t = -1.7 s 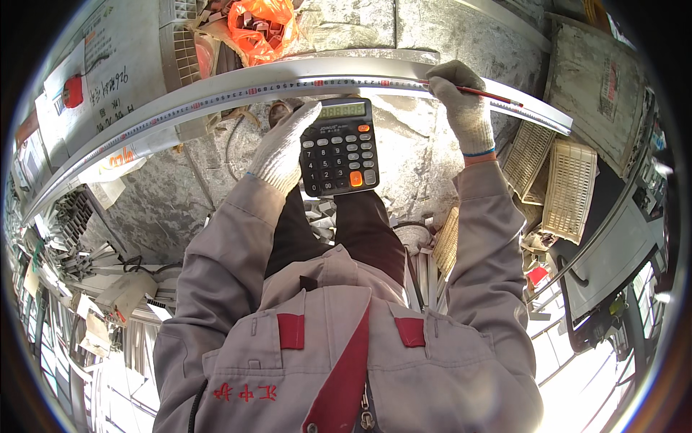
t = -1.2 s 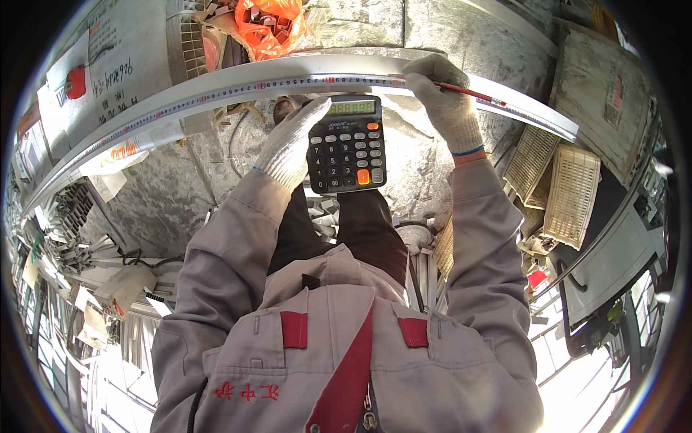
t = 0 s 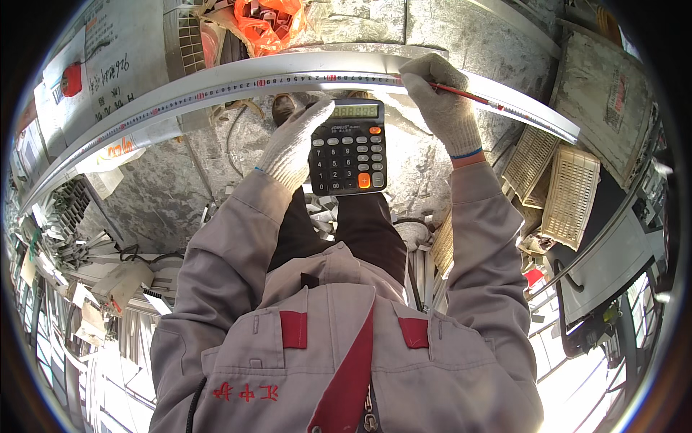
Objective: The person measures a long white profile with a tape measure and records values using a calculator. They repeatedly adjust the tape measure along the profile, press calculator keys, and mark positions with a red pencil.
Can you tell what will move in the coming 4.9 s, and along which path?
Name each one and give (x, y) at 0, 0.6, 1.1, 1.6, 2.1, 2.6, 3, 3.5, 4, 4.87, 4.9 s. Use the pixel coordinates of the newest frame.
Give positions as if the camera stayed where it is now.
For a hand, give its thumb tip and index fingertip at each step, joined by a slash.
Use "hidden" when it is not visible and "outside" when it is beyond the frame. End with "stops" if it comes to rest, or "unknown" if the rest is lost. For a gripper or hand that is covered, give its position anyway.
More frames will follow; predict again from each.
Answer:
black calculator with orange keys: (348, 147) (346, 150) (337, 155) (332, 156) (305, 170) (180, 181) (134, 197) (174, 242) (236, 231) (348, 232) (350, 232)
red pencil: (453, 91) (452, 91) (442, 99) (445, 94) (443, 148) (487, 167) (508, 177) (525, 187) (558, 225) (446, 255) (446, 254)
left hand: (328, 103)/(335, 101) (323, 109)/(333, 107) (314, 113)/(322, 111) (308, 114)/(317, 111) (273, 131)/(288, 125) (137, 168)/(160, 150) (97, 197)/(114, 175) (132, 250)/(145, 221) (172, 235)/(200, 198) (297, 192)/(313, 162) (298, 193)/(314, 163)
right hand: (407, 77)/(405, 76) (407, 76)/(404, 73) (394, 73)/(393, 68) (397, 66)/(395, 66) (405, 124)/(400, 118) (431, 236)/(428, 232) (442, 240)/(442, 235) (514, 166)/(513, 158) (549, 188)/(542, 178) (409, 260)/(401, 221) (409, 258)/(402, 221)

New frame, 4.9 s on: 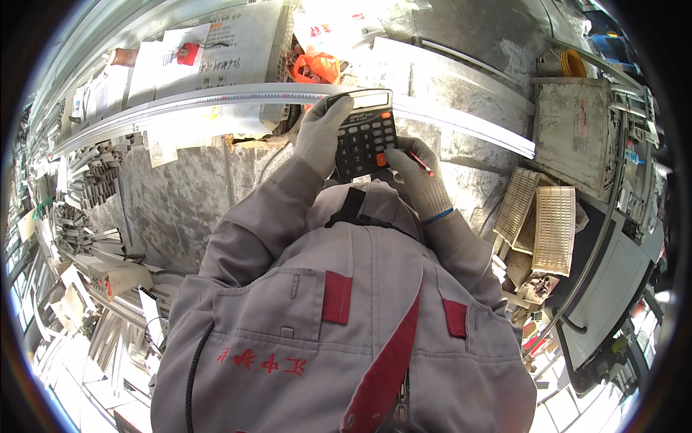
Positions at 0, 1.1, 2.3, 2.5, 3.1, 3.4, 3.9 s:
black calculator with orange keys: (362, 134) (364, 135) (372, 131) (366, 127) (352, 120) (351, 125) (355, 143)
red pencil: (414, 159) (417, 161) (391, 149) (392, 148) (429, 153) (416, 153) (457, 167)
left hand: (346, 100)/(352, 99) (346, 100)/(355, 100) (358, 99)/(365, 98) (347, 95)/(357, 95) (328, 88)/(344, 93) (328, 92)/(345, 96) (336, 110)/(348, 114)
right hand: (391, 149)/(389, 146) (392, 146)/(389, 149) (363, 148)/(391, 139) (360, 149)/(390, 133) (397, 139)/(386, 129) (390, 146)/(384, 136) (435, 147)/(427, 137)

